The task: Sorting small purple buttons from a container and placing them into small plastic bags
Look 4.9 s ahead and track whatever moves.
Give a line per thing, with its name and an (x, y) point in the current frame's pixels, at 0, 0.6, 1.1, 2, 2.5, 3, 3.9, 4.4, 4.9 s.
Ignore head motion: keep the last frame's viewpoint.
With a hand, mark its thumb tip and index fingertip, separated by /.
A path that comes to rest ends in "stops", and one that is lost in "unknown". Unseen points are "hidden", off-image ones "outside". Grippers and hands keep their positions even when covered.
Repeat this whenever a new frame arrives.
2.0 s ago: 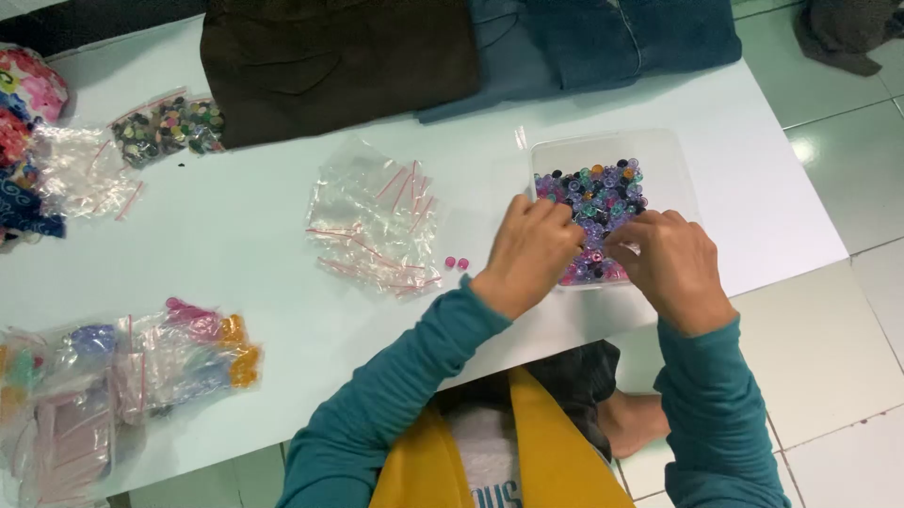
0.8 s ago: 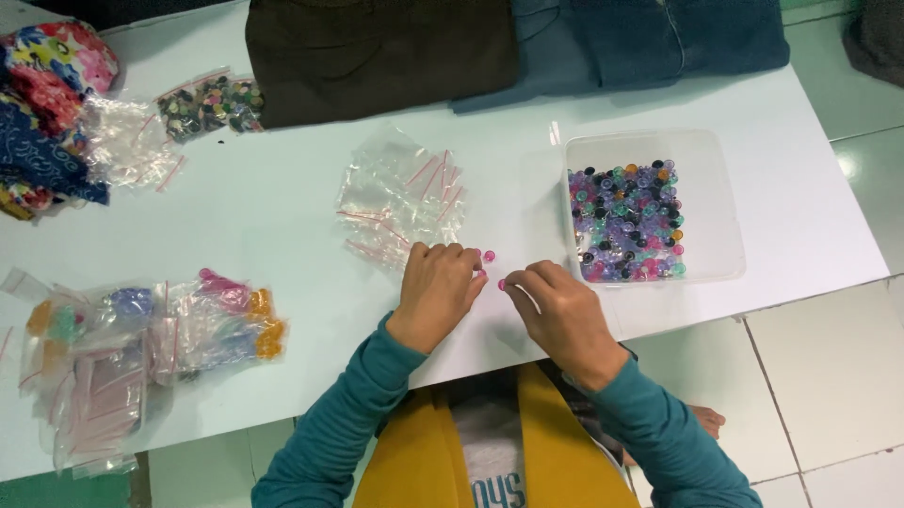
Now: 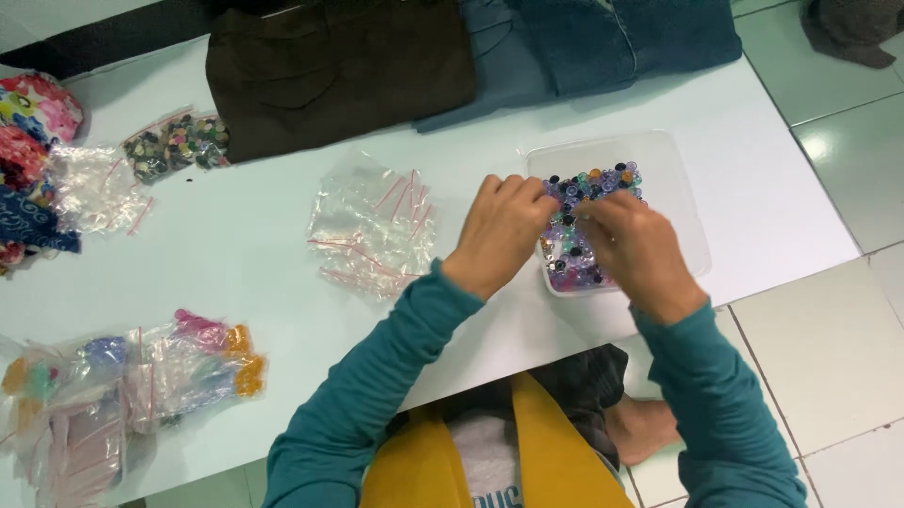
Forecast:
pink button: hidden hidden hidden hidden hidden hidden hidden (486, 274) (450, 320)
pink button: hidden hidden hidden hidden hidden hidden hidden (536, 282) (461, 316)
left hand: (540, 214)/(548, 212) (556, 186)/(560, 192) (564, 184)/(571, 181) (461, 309)/(452, 297) (555, 185)/(552, 192) (564, 190)/(562, 192) (551, 185)/(552, 197) (481, 277)/(473, 274) (447, 328)/(442, 322)
right hand: (588, 220)/(576, 210) (604, 218)/(597, 217) (593, 207)/(587, 204) (478, 316)/(468, 306) (592, 186)/(582, 187) (579, 199)/(585, 194) (589, 195)/(587, 200) (535, 292)/(528, 285) (464, 320)/(462, 312)

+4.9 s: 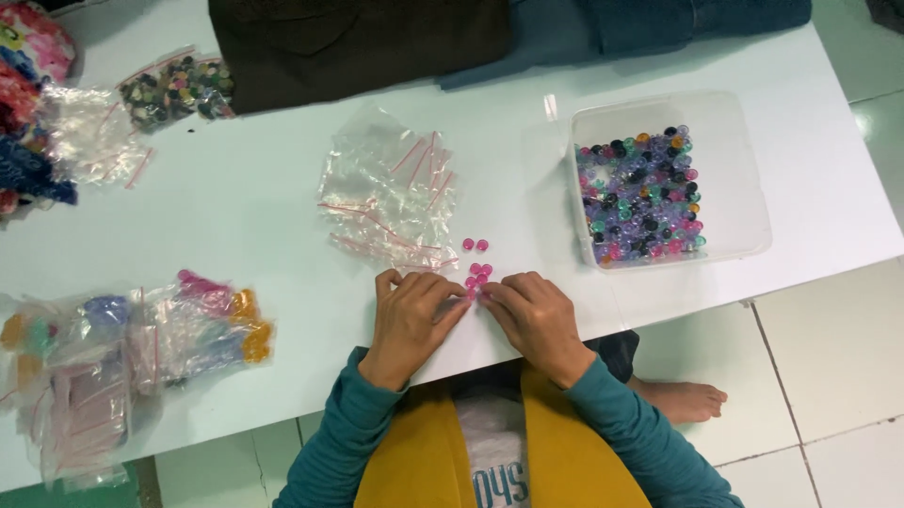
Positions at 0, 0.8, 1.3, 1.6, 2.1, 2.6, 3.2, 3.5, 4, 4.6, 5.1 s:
small clear zip bag: hidden hidden hidden hidden hidden hidden hidden hidden (396, 194) (422, 216) (430, 205)
pink button: hidden hidden hidden hidden hidden (539, 162) (457, 246) (424, 246) stops
pink button: hidden hidden hidden hidden hidden (614, 186) (482, 236) (472, 239) hidden hidden hidden
left hand: (468, 304)/(463, 298) (631, 186)/(637, 183) (642, 163)/(644, 172) (636, 160)/(636, 172) (645, 162)/(639, 176) (539, 166)/(532, 164) (474, 232)/(473, 229) (384, 173)/(386, 162) (371, 182)/(373, 165) (430, 204)/(423, 210) (463, 217)/(431, 184)
right hand: (486, 297)/(485, 288) (687, 189)/(658, 170) (676, 198)/(665, 194) (678, 206)/(663, 203) (673, 204)/(665, 201) (614, 193)/(615, 175) (493, 230)/(487, 222) (444, 183)/(437, 175) (405, 168)/(405, 164) (441, 221)/(442, 207) (447, 210)/(442, 204)

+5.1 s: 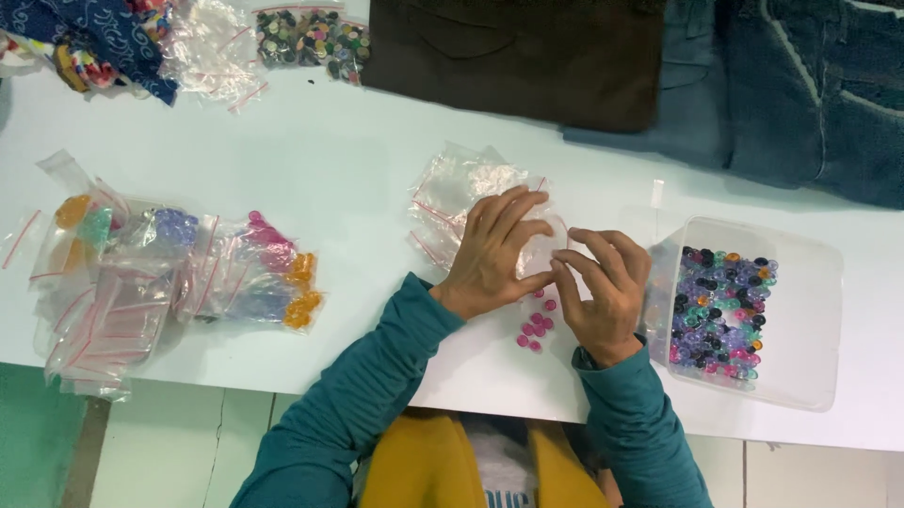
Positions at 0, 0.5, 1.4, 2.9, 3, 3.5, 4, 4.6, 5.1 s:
small clear zip bag: (540, 247) (545, 257) (536, 256) (530, 252) (522, 240) (515, 230) (534, 272) (509, 231) (528, 265)
pink button: (547, 323) (547, 323) (547, 323) (547, 323) (547, 323) (550, 301) (554, 277) hidden hidden
pink button: (540, 332) (540, 332) (540, 332) (540, 332) (540, 332) (540, 332) (540, 332) (548, 305) (555, 282)
left hand: (562, 269)/(550, 228) (562, 267)/(569, 227) (550, 267)/(551, 229) (552, 268)/(548, 226) (541, 253)/(538, 211) (534, 242)/(530, 204) (555, 290)/(558, 247) (528, 247)/(524, 204) (547, 287)/(549, 241)
right hand: (556, 258)/(556, 252) (550, 261)/(549, 257) (567, 258)/(569, 243) (552, 273)/(550, 263) (545, 285)/(542, 275) (542, 326)/(530, 317) (553, 284)/(557, 269) (526, 341)/(517, 326) (548, 292)/(551, 274)

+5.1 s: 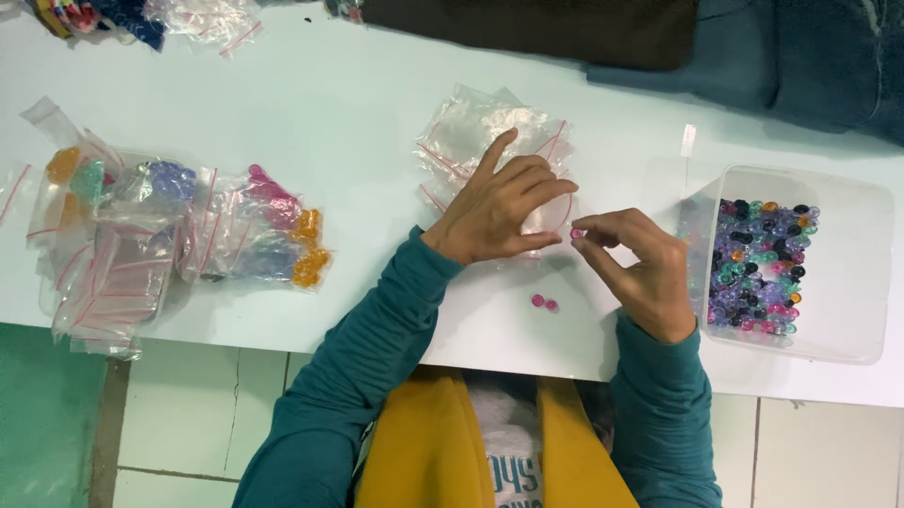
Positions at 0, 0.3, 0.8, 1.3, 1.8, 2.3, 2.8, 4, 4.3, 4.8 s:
small clear zip bag: (548, 214) (544, 208) (519, 176) (562, 228) (557, 211) (539, 180) (562, 221) (601, 216) (615, 227) (603, 228)
pink button: (538, 301) (538, 301) (555, 290) (573, 278) (544, 257) hidden hidden hidden hidden hidden
left hand: (569, 238)/(572, 187) (565, 234)/(566, 180) (543, 197)/(538, 140) (580, 257)/(589, 199) (578, 239)/(580, 181) (564, 208)/(566, 151) (585, 256)/(596, 196) (585, 242)/(591, 214) (586, 251)/(592, 216) (575, 234)/(575, 223)
right hand: (570, 243)/(574, 222) (570, 245)/(573, 233) (540, 308)/(534, 303) (576, 278)/(578, 260) (602, 239)/(608, 221) (558, 276)/(549, 258) (606, 237)/(614, 231) (595, 223)/(607, 203) (589, 233)/(594, 221) (589, 226)/(594, 218)

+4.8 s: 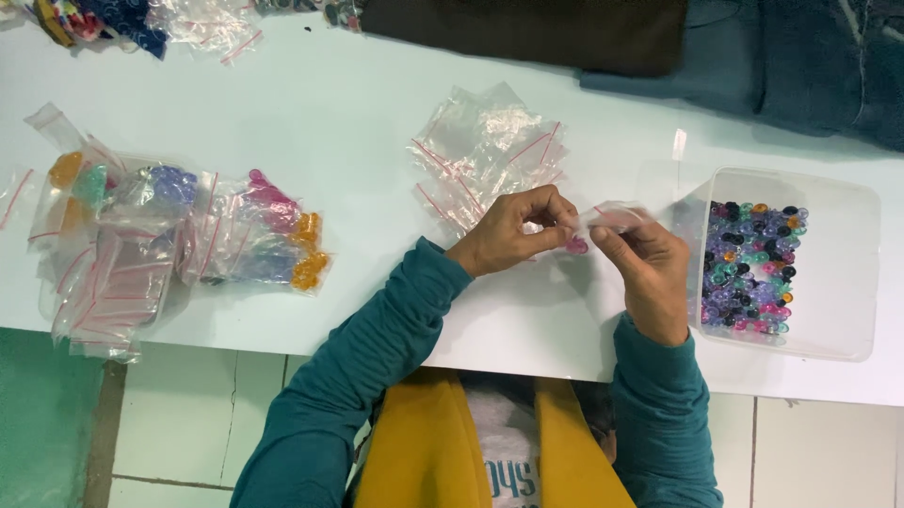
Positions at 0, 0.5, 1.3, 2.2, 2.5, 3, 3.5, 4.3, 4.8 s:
small clear zip bag: (600, 229) (599, 220) (326, 244) stops
left hand: (574, 234)/(573, 224) (580, 236)/(577, 227) (311, 279)/(277, 261) (495, 264)/(502, 236) (741, 282)/(764, 276) (723, 268)/(722, 272) (715, 264)/(719, 268) (586, 244)/(590, 226) (744, 234)/(741, 237)
right hand: (587, 227)/(592, 219) (582, 230)/(590, 214) (334, 245)/(334, 232) (556, 330)/(541, 294) (798, 293)/(785, 277) (744, 293)/(743, 290) (762, 291)/(760, 277) (604, 263)/(603, 248) (778, 272)/(764, 258)

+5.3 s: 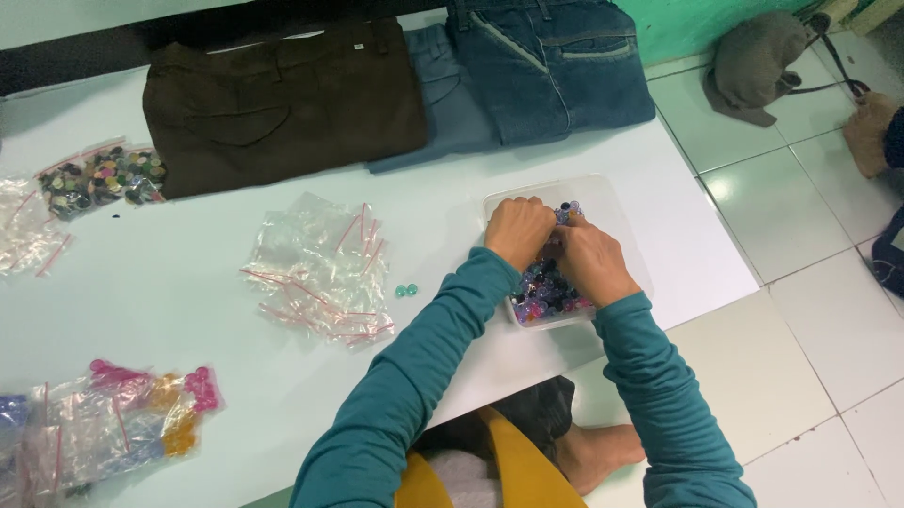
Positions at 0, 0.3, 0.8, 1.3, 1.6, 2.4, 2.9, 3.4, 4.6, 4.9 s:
teal button: hidden hidden hidden hidden (423, 274) (408, 293) (399, 303) stops
teal button: hidden hidden hidden hidden (501, 271) (442, 291) (411, 301) stops
left hand: (533, 220)/(533, 225) (534, 219)/(534, 225) (534, 215)/(534, 222) (525, 216)/(524, 217) (415, 277)/(410, 274) (401, 300)/(403, 293) (559, 244)/(555, 249) (546, 241)/(546, 248) (402, 330)/(391, 317) (390, 330)/(384, 320)
right hand: (556, 251)/(552, 244) (554, 250)/(554, 245) (554, 248)/(552, 243) (557, 230)/(559, 223) (500, 283)/(499, 272) (434, 329)/(424, 314) (570, 256)/(564, 256) (572, 258)/(565, 256) (419, 322)/(415, 312) (421, 322)/(419, 312)

